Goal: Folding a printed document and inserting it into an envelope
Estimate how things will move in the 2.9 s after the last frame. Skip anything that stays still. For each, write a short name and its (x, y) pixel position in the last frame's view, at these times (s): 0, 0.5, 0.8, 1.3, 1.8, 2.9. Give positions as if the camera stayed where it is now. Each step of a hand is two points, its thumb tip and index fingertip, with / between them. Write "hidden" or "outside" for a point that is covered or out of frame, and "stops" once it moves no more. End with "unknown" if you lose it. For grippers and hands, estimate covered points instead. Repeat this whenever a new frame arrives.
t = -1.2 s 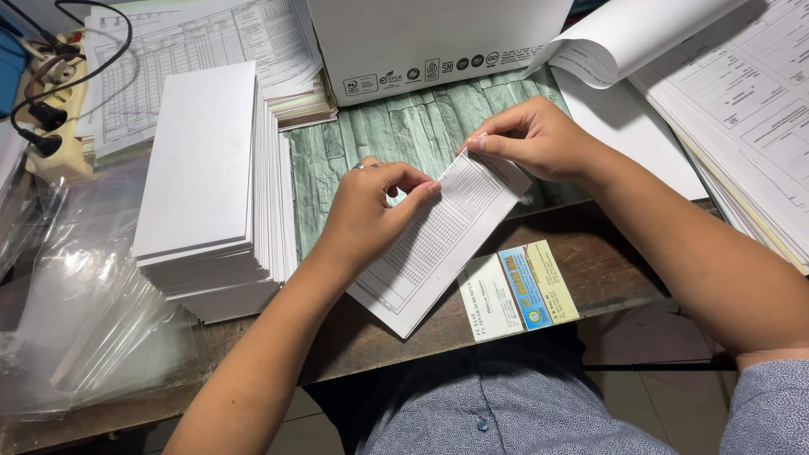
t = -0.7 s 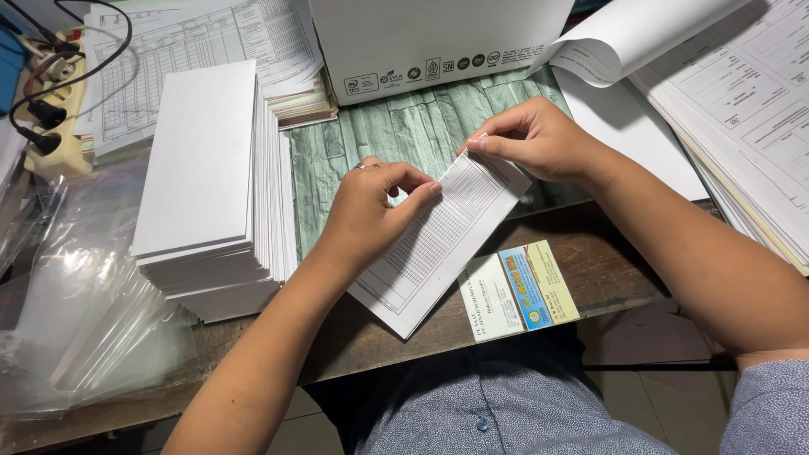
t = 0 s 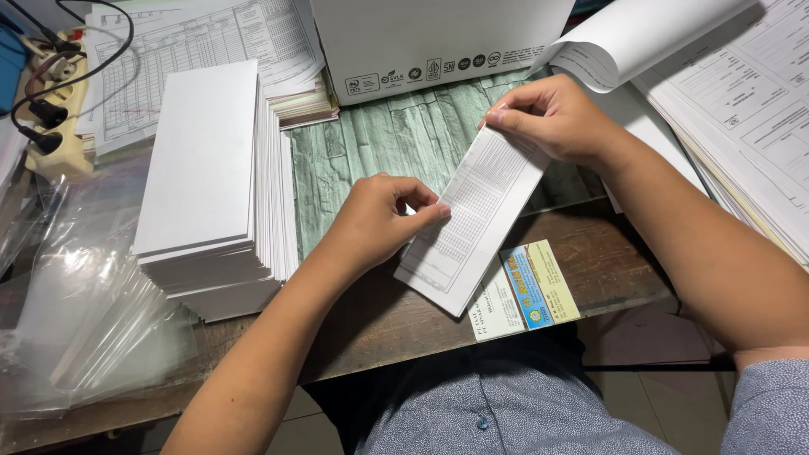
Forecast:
folded printed document: (473, 217) (501, 168) (500, 172) (506, 173) (514, 165) (485, 154)
left hand: (446, 213)/(438, 215) (442, 199)/(447, 199) (444, 210)/(451, 207) (446, 219)/(458, 209) (451, 225)/(463, 204) (399, 188)/(388, 191)
right hand: (489, 119)/(484, 128) (525, 69)/(519, 80) (524, 71)/(518, 82) (525, 70)/(520, 79) (532, 58)/(522, 66) (524, 63)/(514, 69)

